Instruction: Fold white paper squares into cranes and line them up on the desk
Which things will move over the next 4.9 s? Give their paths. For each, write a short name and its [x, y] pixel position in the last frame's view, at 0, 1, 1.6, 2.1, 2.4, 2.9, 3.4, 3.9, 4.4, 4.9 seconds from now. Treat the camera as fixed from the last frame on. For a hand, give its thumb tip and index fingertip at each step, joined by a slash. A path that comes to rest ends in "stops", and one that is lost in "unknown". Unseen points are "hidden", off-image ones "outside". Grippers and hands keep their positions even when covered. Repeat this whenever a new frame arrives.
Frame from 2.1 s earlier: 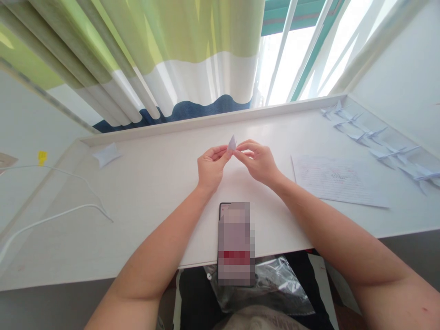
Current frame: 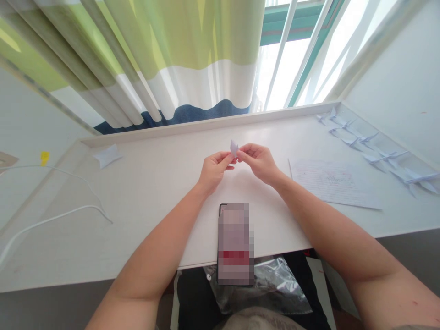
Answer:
small folded white paper: [234, 148] [234, 153] [235, 153] [236, 154] [234, 153] [236, 154] [238, 159] [240, 163] [233, 155] [229, 153]
left hand: [239, 154]/[236, 156] [238, 152]/[231, 152] [238, 153]/[228, 155] [237, 159]/[233, 157] [234, 152]/[234, 158] [240, 159]/[235, 152] [244, 166]/[231, 160] [244, 168]/[241, 161] [239, 160]/[232, 156] [232, 154]/[224, 153]

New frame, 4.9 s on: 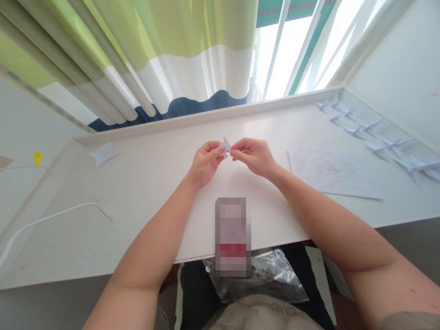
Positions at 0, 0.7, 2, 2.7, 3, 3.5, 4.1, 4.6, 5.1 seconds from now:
left hand: [227, 147]/[220, 147] [231, 149]/[224, 150] [226, 140]/[223, 145] [231, 144]/[231, 145] [232, 144]/[225, 148] stops
right hand: [226, 152]/[231, 153] [228, 150]/[231, 149] [228, 151]/[223, 147] [227, 147]/[229, 147] [226, 148]/[231, 149] [230, 146]/[231, 145] [231, 146]/[229, 145] [230, 146]/[235, 147] [226, 152]/[232, 149]

